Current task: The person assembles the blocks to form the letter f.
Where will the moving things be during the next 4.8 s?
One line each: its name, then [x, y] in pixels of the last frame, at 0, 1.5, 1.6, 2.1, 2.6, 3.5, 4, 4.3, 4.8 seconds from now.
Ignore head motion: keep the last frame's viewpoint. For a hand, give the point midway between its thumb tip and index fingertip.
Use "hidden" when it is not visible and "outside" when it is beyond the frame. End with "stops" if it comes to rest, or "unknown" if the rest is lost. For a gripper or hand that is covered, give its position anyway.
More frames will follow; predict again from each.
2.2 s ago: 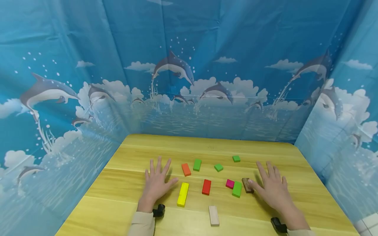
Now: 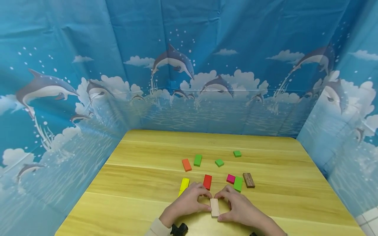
yellow block: [184, 186] [184, 186] [184, 186] [184, 186] [180, 190] [193, 187] [206, 182] [211, 182] [214, 183]
red block: [207, 182] [207, 182] [207, 182] [207, 182] [207, 182] [207, 182] [213, 182] [219, 181] [221, 182]
left hand: [218, 205] [213, 194] [211, 190] [199, 185] [193, 192] [204, 187] [217, 183] [222, 182] [224, 183]

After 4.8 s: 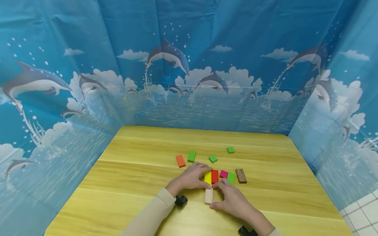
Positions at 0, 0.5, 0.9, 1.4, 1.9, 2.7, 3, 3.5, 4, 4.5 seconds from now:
dark brown wooden block: [241, 176] [241, 176] [241, 176] [241, 176] [241, 176] [240, 176] [241, 177] [238, 171] [226, 166] [215, 164]
left hand: [218, 177] [218, 176] [218, 177] [217, 180] [218, 188] unknown
right hand: [216, 197] [216, 198] [216, 199] [221, 190] [241, 173] [244, 175] [243, 175] [240, 168] [228, 164] [217, 163]

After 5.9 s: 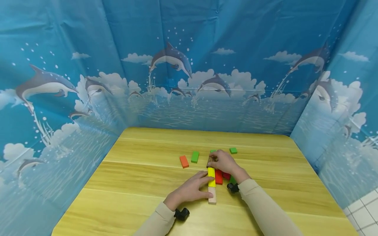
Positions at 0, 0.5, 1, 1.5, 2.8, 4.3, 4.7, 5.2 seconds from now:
red block: [219, 177] [219, 177] [219, 177] [219, 177] [218, 179] [212, 157] stops
small green square block: [213, 151] [213, 153] [213, 153] [213, 153] [213, 153] [209, 151] [207, 147] [207, 147]
right hand: [214, 160] [214, 161] [216, 160] [217, 167] [221, 179] [216, 155] [215, 153] [214, 153]

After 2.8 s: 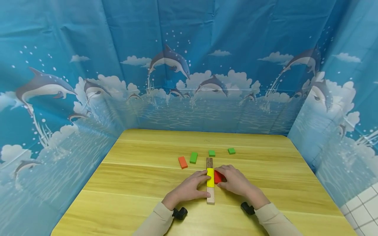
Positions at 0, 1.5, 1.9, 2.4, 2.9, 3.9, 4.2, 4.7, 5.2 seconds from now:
red block: [218, 177] [211, 155] [209, 153] stops
small green square block: [212, 153] [208, 150] [206, 146] stops
right hand: [221, 177] [215, 154] [214, 152] [213, 152] [213, 153] [216, 159] [216, 165] [215, 171] [215, 172]

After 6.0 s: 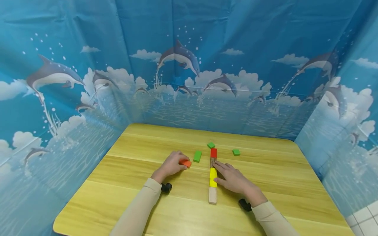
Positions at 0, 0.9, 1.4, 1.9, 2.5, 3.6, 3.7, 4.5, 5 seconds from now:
orange block: [185, 163] [194, 166] [202, 165] [204, 161] stops
left hand: [195, 164] [204, 166] [211, 166] [212, 161] [214, 161] [214, 165] [215, 167] [220, 176] unknown

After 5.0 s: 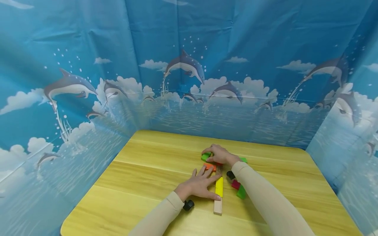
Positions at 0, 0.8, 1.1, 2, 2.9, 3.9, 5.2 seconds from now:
long green block: [206, 157] [207, 154] [211, 153] [227, 161] [229, 168] stops
right hand: [210, 157] [212, 154] [217, 154] [232, 163] [234, 171] [236, 166] [246, 187]

